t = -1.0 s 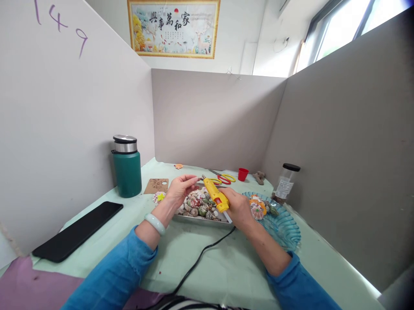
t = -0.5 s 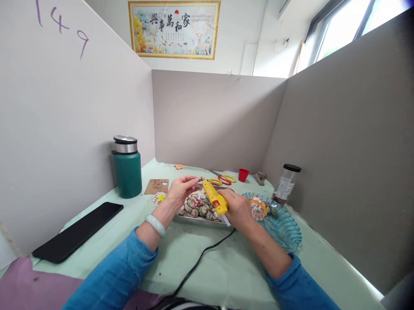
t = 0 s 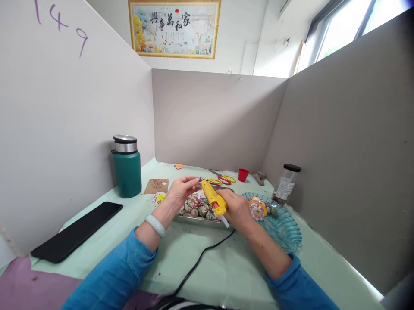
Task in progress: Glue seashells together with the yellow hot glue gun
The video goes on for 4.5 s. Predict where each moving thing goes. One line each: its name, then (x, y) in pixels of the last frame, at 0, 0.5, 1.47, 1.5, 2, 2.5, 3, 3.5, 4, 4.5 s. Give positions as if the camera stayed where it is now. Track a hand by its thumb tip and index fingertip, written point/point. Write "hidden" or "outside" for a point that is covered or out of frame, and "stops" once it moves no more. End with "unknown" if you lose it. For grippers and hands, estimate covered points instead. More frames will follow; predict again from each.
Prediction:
left hand: (200, 180)/(197, 179) (199, 179)/(196, 178) (199, 180)/(197, 179) (199, 180)/(197, 179) (199, 180)/(196, 179) (198, 179)/(196, 178) (199, 179)/(196, 179) (198, 178)/(195, 177) (198, 178)/(195, 178) (192, 175)/(190, 175)

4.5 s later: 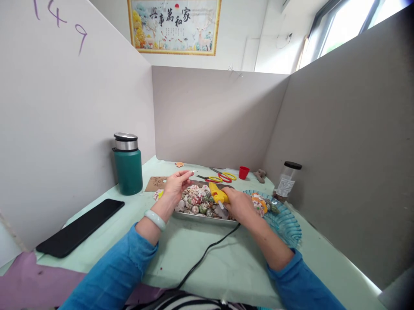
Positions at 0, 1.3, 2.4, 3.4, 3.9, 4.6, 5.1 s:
small white shell piece: (193, 172) (192, 170) (204, 177) stops
left hand: (193, 173)/(190, 172) (190, 170)/(188, 170) (201, 177)/(201, 177) (203, 183)/(208, 182) stops
right hand: (224, 200)/(222, 194) (198, 211)/(192, 213) (210, 180)/(209, 181) (209, 181)/(208, 182) (213, 179)/(211, 180) (212, 178)/(212, 186) (212, 179)/(210, 179)

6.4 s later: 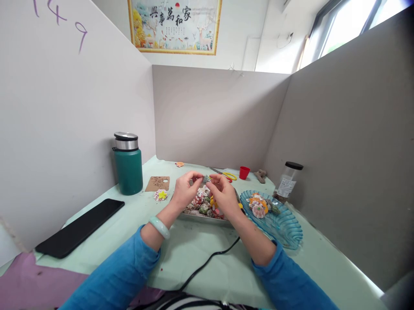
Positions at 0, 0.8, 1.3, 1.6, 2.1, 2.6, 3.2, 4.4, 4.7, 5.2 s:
left hand: (201, 178)/(203, 178) (205, 181)/(201, 178) (203, 179)/(204, 177) (204, 180)/(207, 181) (203, 182)/(204, 181) (205, 186)/(203, 184) stops

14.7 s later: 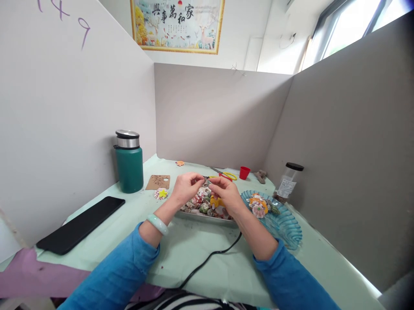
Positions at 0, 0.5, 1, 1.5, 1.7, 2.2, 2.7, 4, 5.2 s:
yellow hot glue gun: (216, 201) (216, 201) (216, 201) (216, 201) (216, 201) (216, 201) (218, 200) (229, 181) (227, 186)
small white shell piece: hidden hidden (207, 181) (204, 188) (204, 188) (204, 189) hidden (201, 178) (199, 176)
round grey-green seashell: (207, 182) (208, 180) (207, 179) (203, 183) (202, 184) (203, 185) (196, 177) stops
left hand: (203, 180)/(204, 182) (205, 179)/(203, 178) (204, 176)/(201, 176) (203, 176)/(201, 176) (202, 176)/(200, 177) (205, 177)/(202, 177) (200, 176)/(196, 176) stops
right hand: (208, 185)/(209, 182) (211, 182)/(211, 178) (210, 185)/(210, 176) (208, 188)/(205, 181) (207, 189)/(204, 181) (207, 190)/(205, 180) (224, 206)/(226, 202) (220, 190)/(217, 188) (220, 197)/(215, 196)

